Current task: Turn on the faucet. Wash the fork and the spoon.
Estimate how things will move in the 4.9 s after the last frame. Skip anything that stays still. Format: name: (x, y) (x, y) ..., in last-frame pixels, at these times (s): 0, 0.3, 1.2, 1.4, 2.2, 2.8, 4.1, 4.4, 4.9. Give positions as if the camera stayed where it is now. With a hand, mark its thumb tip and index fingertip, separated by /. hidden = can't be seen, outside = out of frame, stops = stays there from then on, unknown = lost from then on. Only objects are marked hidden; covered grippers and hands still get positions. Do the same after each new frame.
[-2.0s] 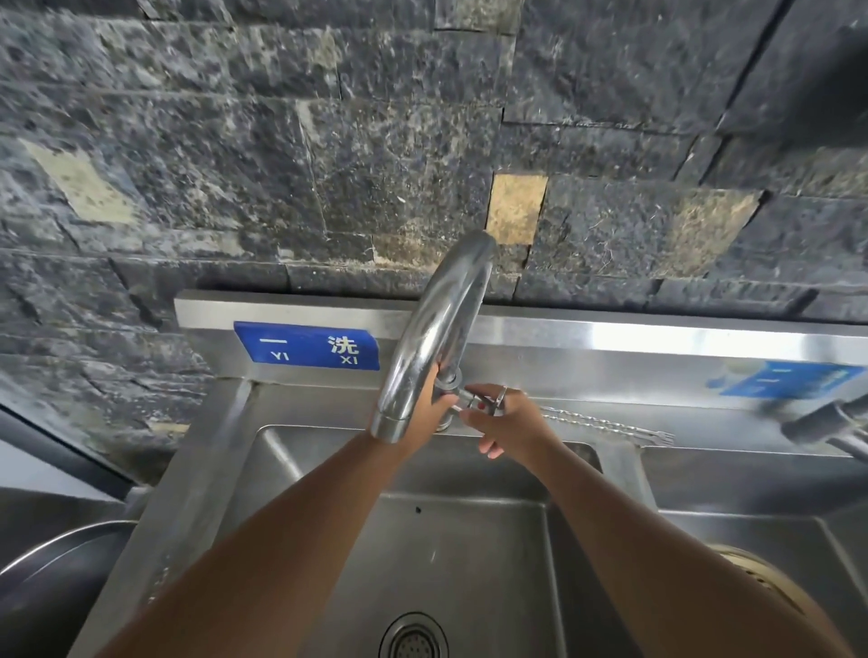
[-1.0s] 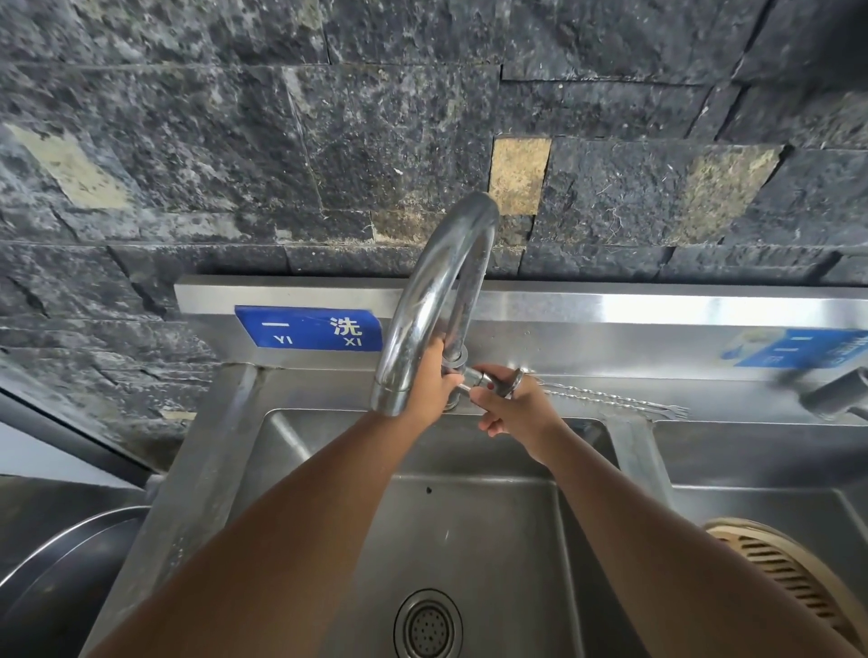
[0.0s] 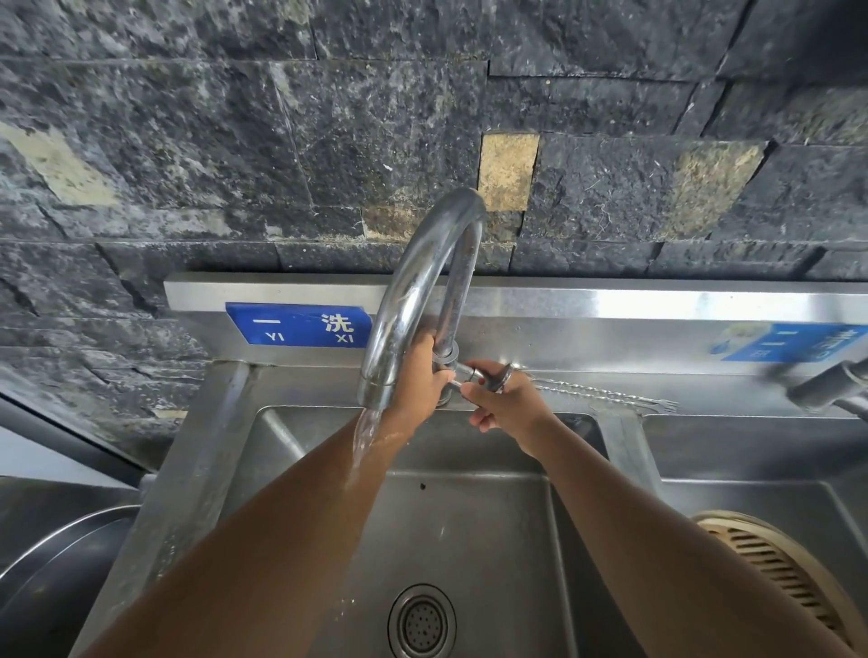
twisted metal bar spoon with fork end: (587, 396) (587, 396) (587, 396) (587, 396) (578, 396) (604, 410) outside outside outside
left hand: (446, 366)/(442, 345) (445, 366)/(440, 344) (467, 434)/(433, 395) (490, 441)/(473, 416) (507, 458)/(514, 394) (525, 455)/(498, 406) (358, 561)/(360, 562) (352, 583)/(354, 605) (334, 572)/(334, 607)
right hand: (460, 389)/(461, 368) (461, 389)/(460, 368) (548, 426)/(543, 404) (575, 412)/(566, 393) (591, 387)/(584, 388) (613, 416)/(599, 411) (373, 599)/(379, 601) (355, 561)/(351, 556) (357, 505)/(328, 539)

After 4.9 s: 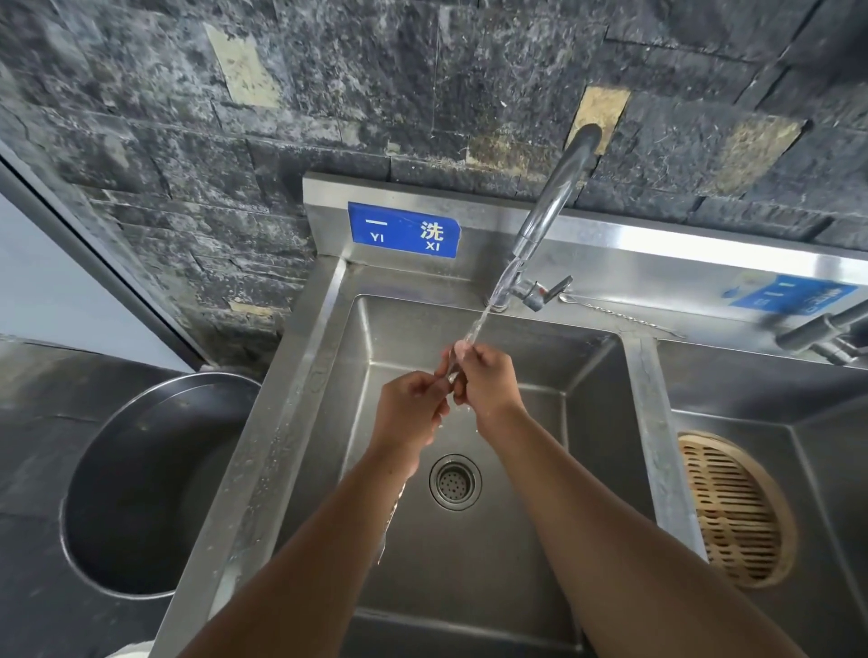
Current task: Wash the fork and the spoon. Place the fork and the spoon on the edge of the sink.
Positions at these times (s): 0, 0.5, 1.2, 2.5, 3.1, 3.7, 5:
twisted metal bar spoon with fork end: (416, 445) (429, 451) (439, 452) (470, 366) (462, 366) (461, 391) (666, 524)
left hand: (446, 385)/(452, 397) (450, 392)/(461, 402) (458, 402)/(475, 405) (482, 330)/(494, 337) (455, 392)/(467, 396) (464, 406)/(473, 410) (697, 526)/(699, 538)
right hand: (461, 347)/(444, 363) (469, 353)/(452, 372) (494, 336)/(468, 349) (495, 296)/(475, 297) (484, 281)/(468, 289) (467, 362)/(458, 376) (682, 490)/(687, 500)

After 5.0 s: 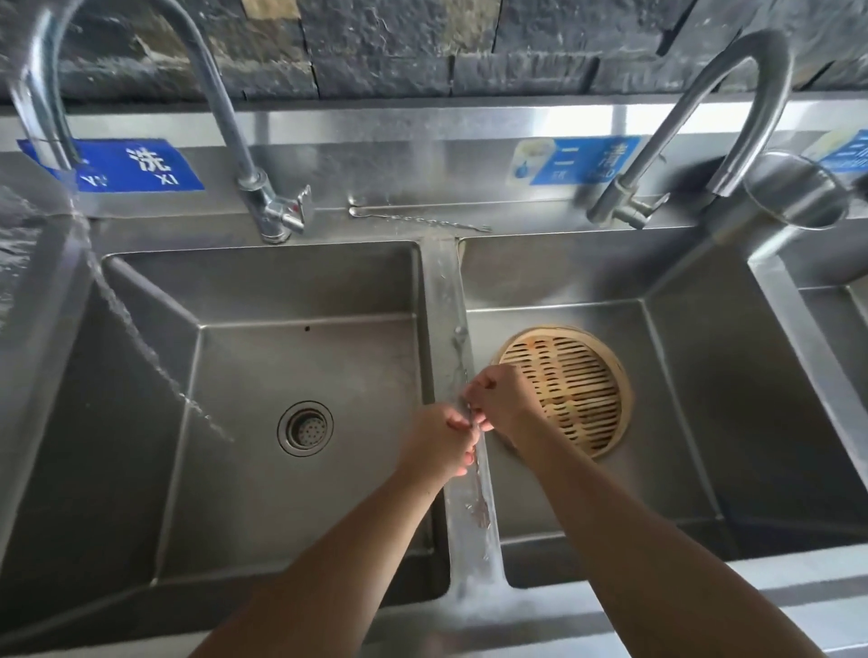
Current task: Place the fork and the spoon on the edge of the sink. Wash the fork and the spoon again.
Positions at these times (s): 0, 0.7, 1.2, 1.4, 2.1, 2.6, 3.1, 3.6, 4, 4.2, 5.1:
twisted metal bar spoon with fork end: (472, 426) (471, 426) (469, 423) (470, 423) (468, 401) stops
twisted metal bar spoon with fork end: (418, 220) (418, 220) (418, 220) (418, 220) (418, 220) (421, 221) (422, 226) (369, 319) (211, 370) (184, 393) (133, 413)
left hand: (470, 425)/(473, 437) (466, 434)/(470, 449) (464, 429)/(470, 444) (465, 427)/(471, 441) (404, 285)/(395, 298) (371, 237)/(370, 253) (371, 236)/(368, 252) (308, 294)/(312, 296) (194, 345)/(193, 340) (161, 352)/(160, 345) (145, 364)/(153, 367)
right hand: (471, 391)/(473, 400) (469, 391)/(472, 399) (465, 391)/(475, 394) (463, 392)/(473, 394) (454, 284)/(455, 294) (432, 222)/(426, 217) (441, 220)/(436, 221) (380, 319)/(378, 328) (215, 378)/(216, 382) (176, 390)/(181, 389) (147, 318)/(127, 322)

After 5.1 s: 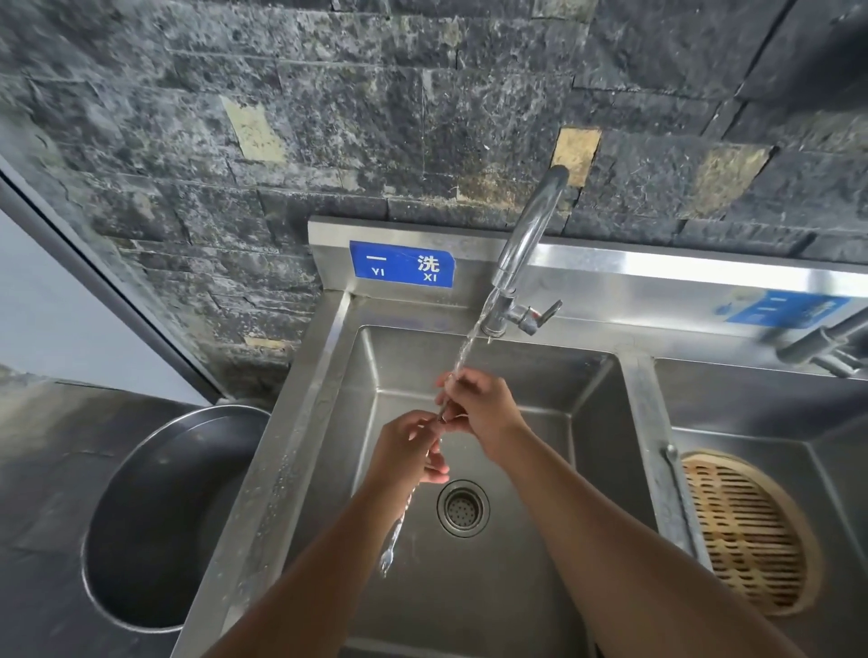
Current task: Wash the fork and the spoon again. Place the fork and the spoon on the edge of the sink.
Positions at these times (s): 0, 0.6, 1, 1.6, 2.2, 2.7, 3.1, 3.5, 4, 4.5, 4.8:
twisted metal bar spoon with fork end: (423, 465) (425, 471) (431, 467) (433, 456) (440, 434) (450, 389) (465, 383) (456, 375) (468, 409) (593, 481) (660, 513)
left hand: (440, 425)/(447, 429) (443, 426)/(452, 434) (444, 428)/(446, 434) (450, 415)/(453, 426) (449, 381)/(464, 394) (446, 388)/(465, 392) (457, 409)/(477, 411) (453, 374)/(468, 381) (477, 398)/(489, 399) (593, 475)/(597, 473) (656, 506)/(656, 498)
right hand: (449, 388)/(437, 389) (455, 376)/(439, 394) (448, 387)/(442, 393) (458, 368)/(442, 388) (455, 362)/(449, 377) (467, 312)/(458, 340) (486, 307)/(472, 323) (467, 333)/(460, 347) (479, 377)/(472, 390) (586, 440)/(589, 436) (647, 469)/(655, 471)

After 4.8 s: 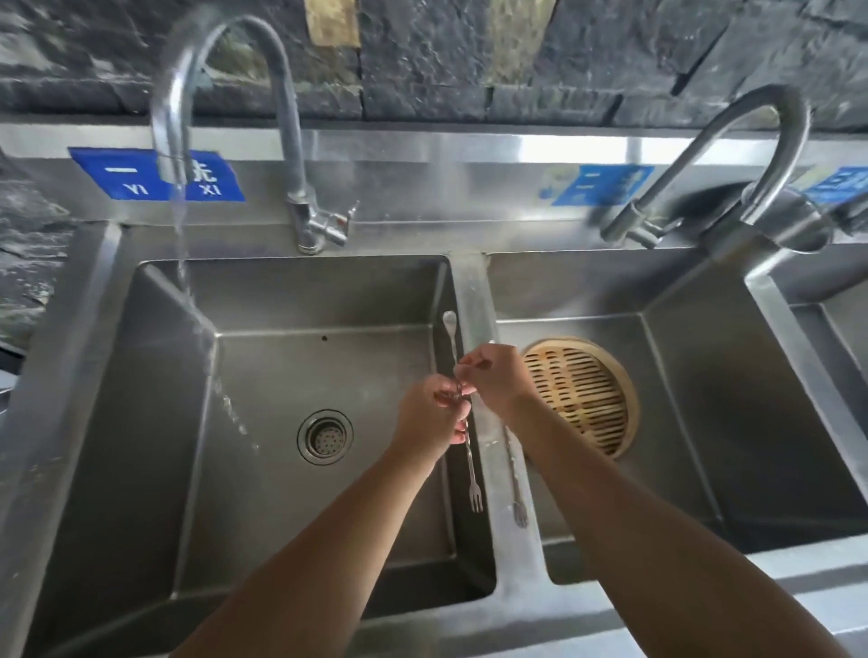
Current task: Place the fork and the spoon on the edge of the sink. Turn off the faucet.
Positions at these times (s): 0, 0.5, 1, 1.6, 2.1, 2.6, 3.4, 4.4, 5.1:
twisted metal bar spoon with fork end: (464, 411) (493, 427) (494, 431) (498, 432) (493, 430) (492, 430) hidden hidden hidden
left hand: (461, 404)/(462, 397) (482, 421)/(482, 420) (481, 423)/(486, 427) (476, 423)/(490, 419) (486, 424)/(487, 420) (490, 419)/(485, 425) (318, 295)/(313, 292) (312, 206)/(297, 182) (315, 207)/(302, 189)
right hand: (456, 371)/(459, 371) (485, 388)/(485, 394) (483, 390)/(484, 395) (491, 390)/(490, 396) (492, 389)/(491, 396) (489, 391)/(491, 394) (359, 294)/(361, 295) (326, 234)/(328, 217) (322, 226)/(324, 222)

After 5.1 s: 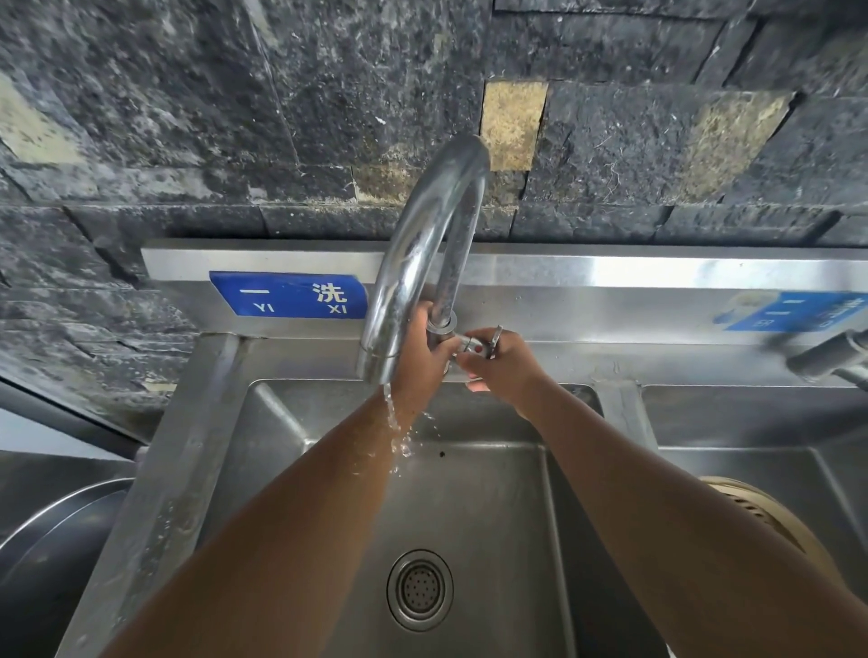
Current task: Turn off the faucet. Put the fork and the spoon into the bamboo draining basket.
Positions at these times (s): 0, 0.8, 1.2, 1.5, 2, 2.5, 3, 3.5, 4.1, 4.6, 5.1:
twisted metal bar spoon with fork end: outside outside outside outside outside outside outside (726, 640) (755, 631) (779, 609) (755, 584)
left hand: (457, 339)/(443, 315) (454, 344)/(441, 319) (454, 343)/(442, 319) (458, 350)/(435, 311) (562, 541)/(534, 497) outside outside outside/(664, 652) outside/(669, 653) outside/(675, 657) outside/(682, 657)
right hand: (459, 357)/(458, 348) (460, 360)/(463, 356) (459, 360)/(462, 356) (452, 360)/(477, 342) (595, 541)/(588, 546) outside outside (713, 644)/(724, 647) (749, 617)/(747, 632) (771, 591)/(773, 605) (756, 572)/(746, 575)

